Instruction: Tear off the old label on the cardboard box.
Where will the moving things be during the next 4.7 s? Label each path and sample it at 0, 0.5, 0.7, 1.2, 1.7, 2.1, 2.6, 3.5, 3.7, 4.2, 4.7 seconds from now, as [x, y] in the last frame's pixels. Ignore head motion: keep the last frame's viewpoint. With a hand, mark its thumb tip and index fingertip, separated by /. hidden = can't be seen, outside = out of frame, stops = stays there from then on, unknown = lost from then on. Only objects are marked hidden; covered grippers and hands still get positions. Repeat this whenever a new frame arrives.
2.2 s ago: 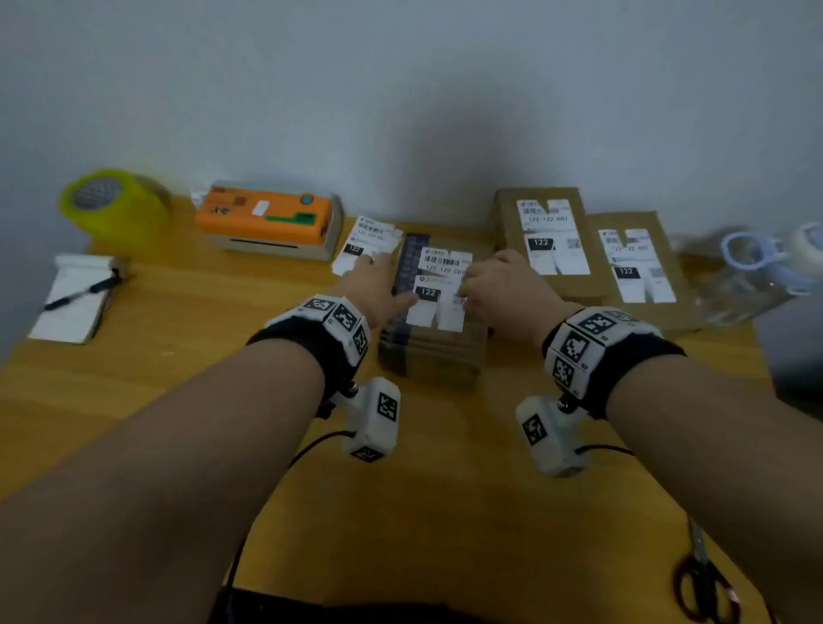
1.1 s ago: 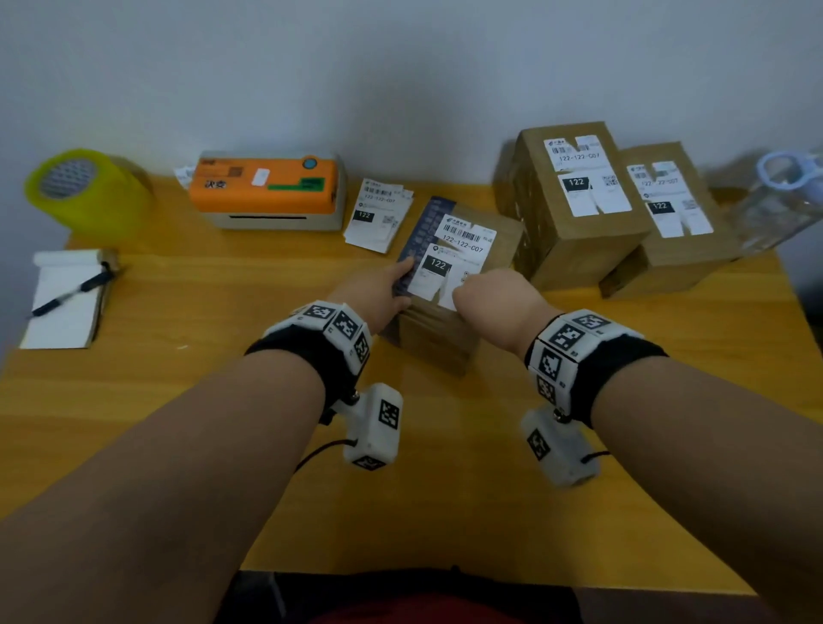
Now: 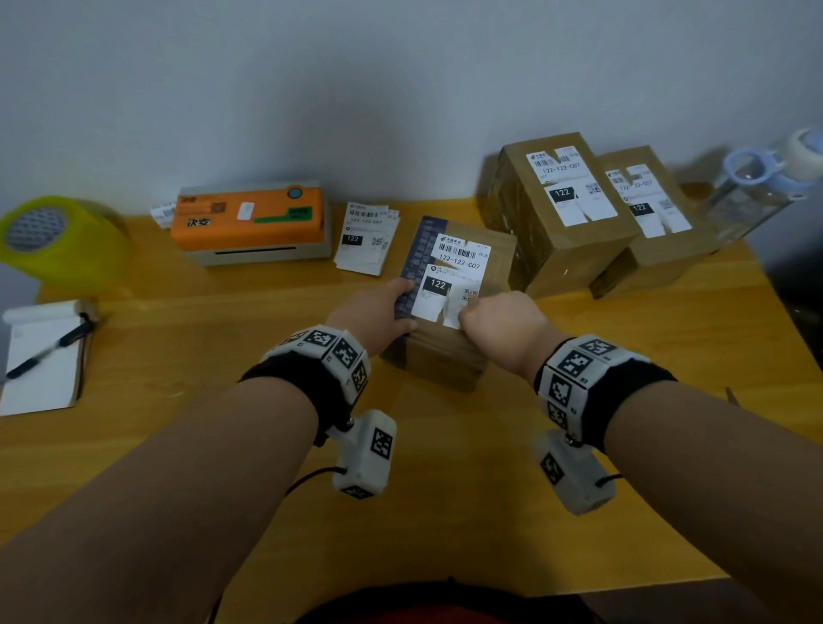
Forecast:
cardboard box with blue tape: [449, 299] [440, 302] [421, 312] [445, 337] [444, 336] [446, 336] [443, 337] [447, 341] [445, 339] [452, 339] [456, 339]
old white shipping label: [451, 279] [437, 293] [437, 293] [437, 293] [437, 293] [423, 337] [423, 338] [425, 349] [430, 350] [449, 348] [465, 345]
left hand: [413, 319]/[409, 277] [385, 313]/[375, 266] [349, 296]/[344, 300] [387, 318]/[382, 278] [386, 315]/[385, 278] [388, 316]/[386, 278] [387, 317]/[386, 279] [411, 347]/[385, 278] stops
right hand: [484, 323]/[476, 328] [458, 325]/[465, 272] [455, 322]/[457, 292] [420, 314]/[398, 294] [410, 307]/[402, 306] [412, 312]/[398, 304] [407, 307]/[407, 310] [413, 326]/[410, 319] [413, 316]/[411, 319] [444, 320]/[439, 321] [478, 292]/[471, 294]

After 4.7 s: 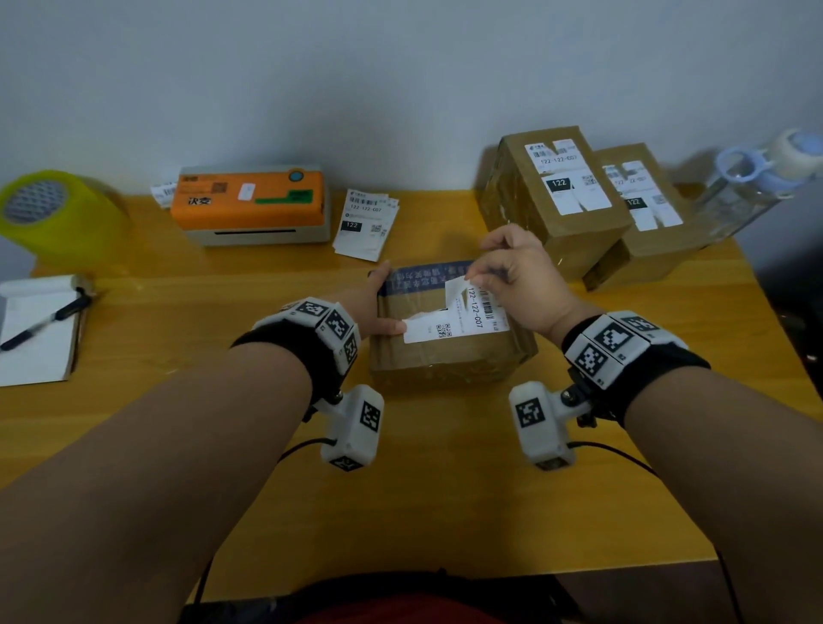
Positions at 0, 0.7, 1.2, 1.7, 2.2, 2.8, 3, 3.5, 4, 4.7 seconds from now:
old white shipping label: [459, 316] [452, 320] [452, 320] [452, 320] [452, 320] [452, 320] [452, 320] [452, 320] [436, 314] [438, 313]
torn label scrap with black patch: hidden [522, 254] [402, 299] [378, 296] [339, 360] [332, 370] [328, 371] hidden hidden hidden
left hand: [405, 328]/[383, 259] [412, 331]/[391, 262] [392, 295]/[387, 298] [380, 292]/[377, 295] [338, 353]/[328, 354] [333, 363]/[327, 344] [374, 317]/[362, 308] [405, 315]/[400, 287] [400, 297]/[398, 267] [401, 296]/[396, 264]
right hand: [473, 275]/[466, 277] [531, 236]/[532, 240] [410, 295]/[402, 238] [391, 296]/[385, 259] [425, 343]/[422, 308] [430, 328]/[432, 312] [424, 341]/[424, 314] [435, 329]/[425, 325] [419, 312]/[413, 312] [423, 313]/[417, 314]

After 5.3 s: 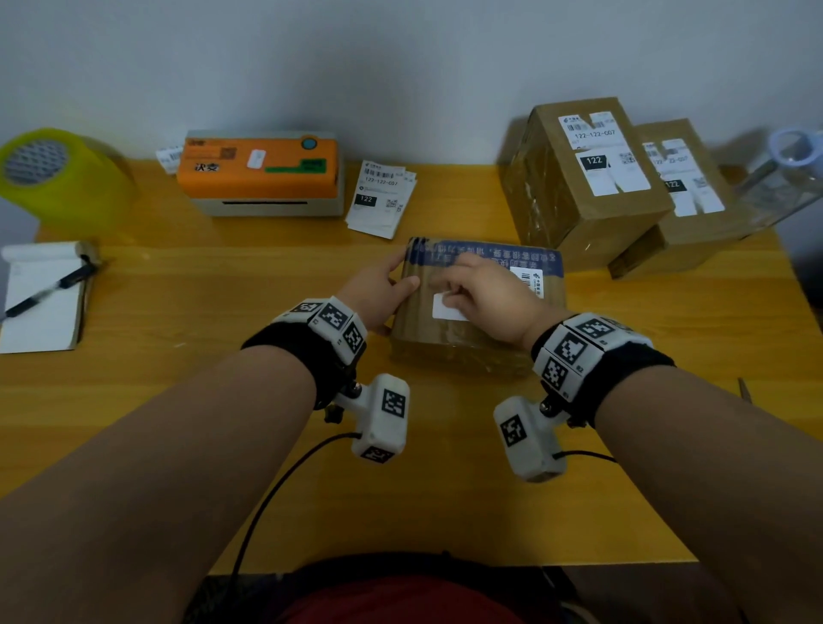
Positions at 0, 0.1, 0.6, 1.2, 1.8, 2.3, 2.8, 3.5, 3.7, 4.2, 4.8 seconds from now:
left hand: [419, 278]/[417, 247] [419, 277]/[416, 245] [419, 278]/[416, 248] [420, 279]/[420, 248] [420, 276]/[419, 248] [422, 278]/[420, 248] [434, 303]/[420, 298] [439, 303]/[425, 307] [446, 302]/[429, 307] [441, 309]/[448, 301] [452, 294]/[450, 290]
right hand: [447, 298]/[436, 290] [444, 298]/[434, 294] [435, 294]/[437, 298] [441, 299]/[439, 293] [452, 294]/[442, 297] [442, 299]/[440, 299] [453, 294]/[444, 266] [454, 312]/[462, 309] [455, 311]/[461, 308] [462, 321]/[460, 282] [452, 329]/[466, 312]

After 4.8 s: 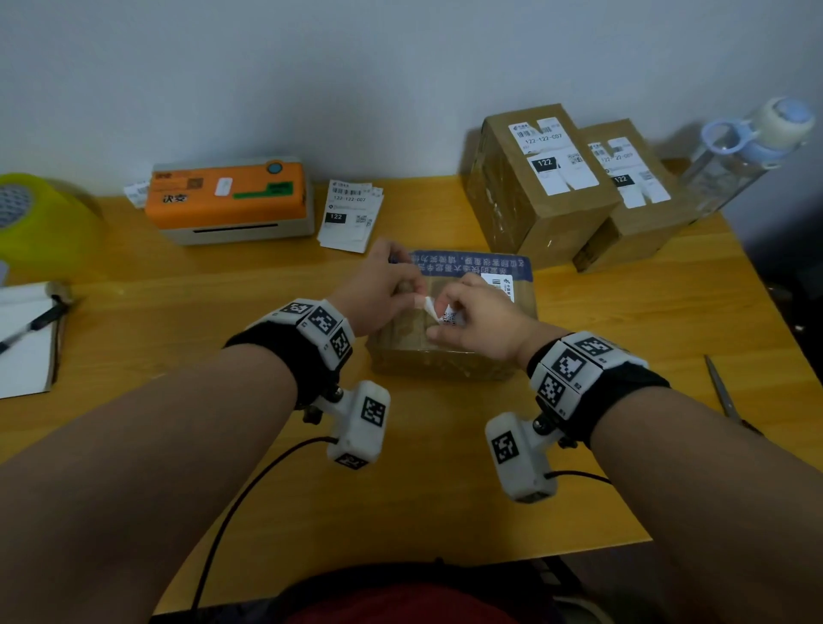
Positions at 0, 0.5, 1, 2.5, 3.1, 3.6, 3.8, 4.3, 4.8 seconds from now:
left hand: [423, 299]/[421, 296] [410, 316]/[414, 295] [425, 301]/[420, 293] [436, 278]/[431, 282] [443, 294]/[430, 293] [435, 286]/[417, 288] [428, 278]/[425, 285] [417, 326]/[405, 259] [417, 325]/[403, 259]
right hand: [426, 332]/[438, 315] [428, 302]/[445, 312] [434, 300]/[449, 305] [440, 302]/[449, 312] [443, 296]/[444, 308] [443, 294]/[452, 313] [446, 293]/[452, 311] [432, 279]/[424, 294] [430, 289]/[439, 266]

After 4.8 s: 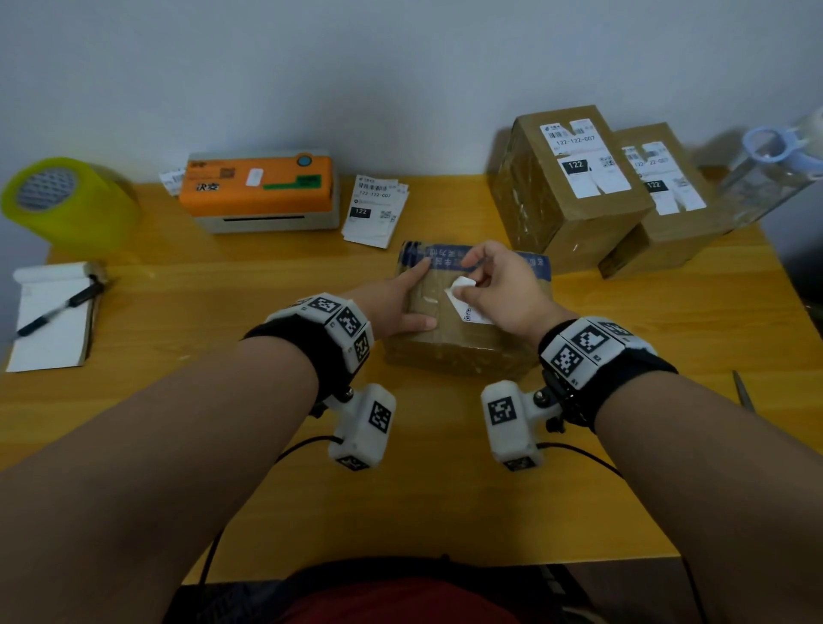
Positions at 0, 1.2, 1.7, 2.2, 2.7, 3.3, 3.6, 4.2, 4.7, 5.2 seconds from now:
cardboard box with blue tape: [468, 310] [474, 305] [458, 286] [446, 279] [451, 281] stops
old white shipping label: [468, 300] [526, 289] [516, 285] [523, 274] [530, 267] [621, 175] [490, 244] [336, 349] [333, 348] hidden
left hand: [436, 322]/[426, 256] [465, 311]/[465, 258] [469, 309]/[456, 236] [488, 315]/[451, 250] [487, 319]/[451, 250] [488, 308]/[453, 252] [461, 216]/[455, 252] [326, 343]/[329, 351] [318, 326]/[314, 325] [418, 275]/[417, 236]
right hand: [452, 287]/[462, 265] [541, 246]/[529, 253] [518, 281]/[524, 252] [518, 256]/[518, 253] [515, 230]/[518, 229] [607, 145]/[608, 143] [485, 237]/[487, 237] [375, 328]/[356, 324] [349, 314]/[335, 316] [512, 262]/[514, 237]

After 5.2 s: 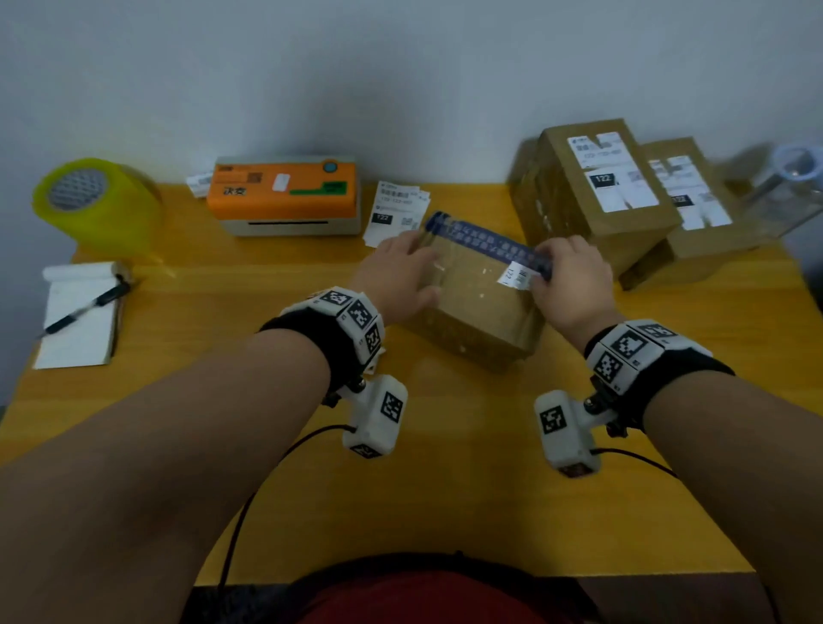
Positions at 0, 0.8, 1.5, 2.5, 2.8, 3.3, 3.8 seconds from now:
torn label scrap with barcode: [518, 275] [514, 279] [514, 278] [516, 279] [515, 283] [508, 281] [465, 253]
left hand: [442, 286]/[440, 246] [473, 295]/[469, 251] [472, 297]/[469, 250] [495, 279]/[506, 238] [514, 266]/[517, 265] [506, 270]/[502, 265] [455, 258]/[456, 256]
right hand: [536, 274]/[537, 250] [532, 272]/[530, 261] [522, 271]/[533, 279] [530, 282]/[527, 243] [515, 312]/[525, 257] [510, 313]/[518, 257] [508, 307]/[520, 255]

